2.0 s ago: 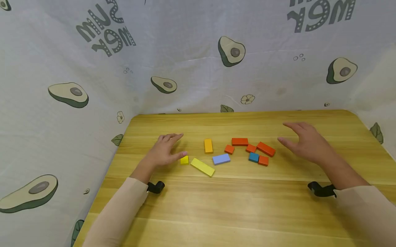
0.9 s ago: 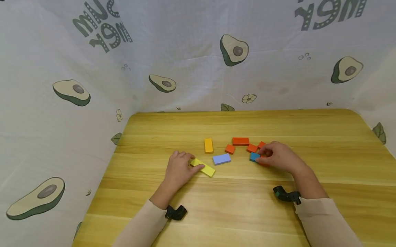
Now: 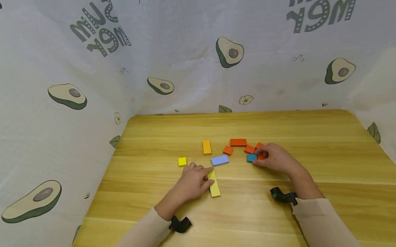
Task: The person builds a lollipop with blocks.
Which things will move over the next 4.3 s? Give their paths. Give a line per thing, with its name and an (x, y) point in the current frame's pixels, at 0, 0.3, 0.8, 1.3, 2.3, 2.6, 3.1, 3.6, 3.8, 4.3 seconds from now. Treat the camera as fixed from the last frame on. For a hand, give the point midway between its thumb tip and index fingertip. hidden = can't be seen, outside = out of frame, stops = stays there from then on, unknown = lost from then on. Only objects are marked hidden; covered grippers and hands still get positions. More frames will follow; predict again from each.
long yellow block: (213, 183) (224, 189) (231, 188) stops
blue square block: (252, 158) (251, 158) (249, 157) (238, 159) (228, 167) stops
left hand: (221, 176) (233, 183) (241, 187) (239, 184) (239, 184) (238, 182) stops
right hand: (262, 160) (262, 161) (260, 161) (248, 164) (238, 168) (238, 168) (233, 159) (237, 159) stops

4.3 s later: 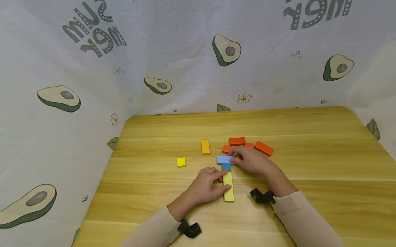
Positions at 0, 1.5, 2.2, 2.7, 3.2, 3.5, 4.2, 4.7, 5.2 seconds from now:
red square block: (226, 149) (226, 149) (226, 149) (226, 150) (220, 154) stops
right hand: (237, 160) (237, 162) (236, 149) (235, 151) (228, 154) (228, 154) (251, 143) (258, 149) (257, 151)

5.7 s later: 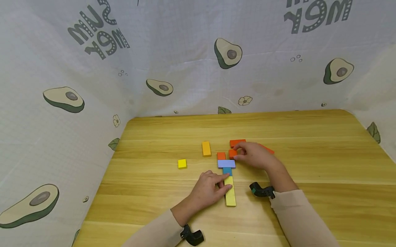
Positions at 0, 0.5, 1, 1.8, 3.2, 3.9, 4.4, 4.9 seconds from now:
red square block: (262, 163) (262, 163) (262, 163) (262, 163) (262, 163) (257, 165) (255, 168) (255, 168)
red rectangular block: (267, 150) (267, 150) (267, 150) hidden (261, 152) (253, 149) (242, 151) (238, 152)
red rectangular block: (238, 143) (238, 143) (238, 143) (238, 143) (238, 143) (238, 143) (229, 143) (225, 142)
right hand: (242, 155) (240, 155) (238, 156) (257, 147) (271, 151) (262, 151) (249, 152) (245, 153)

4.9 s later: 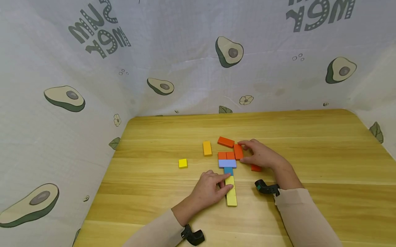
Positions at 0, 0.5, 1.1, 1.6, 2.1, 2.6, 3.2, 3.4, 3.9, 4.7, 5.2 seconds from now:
red square block: (256, 167) (256, 167) (256, 167) (256, 167) (256, 167) (256, 167) (256, 167) (256, 167) (256, 167) (254, 156) (247, 147)
orange rectangular block: (207, 148) (207, 148) (207, 148) (207, 149) (212, 152) stops
left hand: (240, 182) (240, 182) (239, 177) (215, 148) (220, 153) stops
right hand: (247, 153) (247, 152) (246, 151) (246, 153) (246, 153) (246, 153) (246, 153) (247, 152) (268, 164) (263, 158) (257, 150)

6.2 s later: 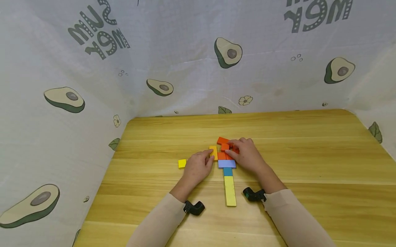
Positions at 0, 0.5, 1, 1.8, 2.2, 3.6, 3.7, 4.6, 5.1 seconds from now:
yellow square block: (183, 164) (183, 164) (183, 164) (183, 164) (183, 164) (183, 163) (181, 163) (219, 149) (228, 147)
left hand: (221, 154) (221, 154) (221, 154) (220, 154) (220, 154) (196, 163) (192, 166) (230, 150) (239, 147)
right hand: (235, 148) (235, 149) (234, 148) (234, 151) (233, 151) (244, 153) stops

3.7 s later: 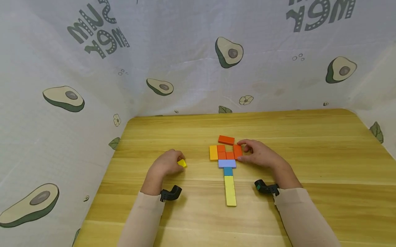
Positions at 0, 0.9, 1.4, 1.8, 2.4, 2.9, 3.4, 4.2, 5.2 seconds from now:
yellow square block: (182, 163) (220, 149) (229, 147) stops
left hand: (192, 165) (231, 150) (240, 147) (229, 143) (232, 145) (223, 136) (224, 140) stops

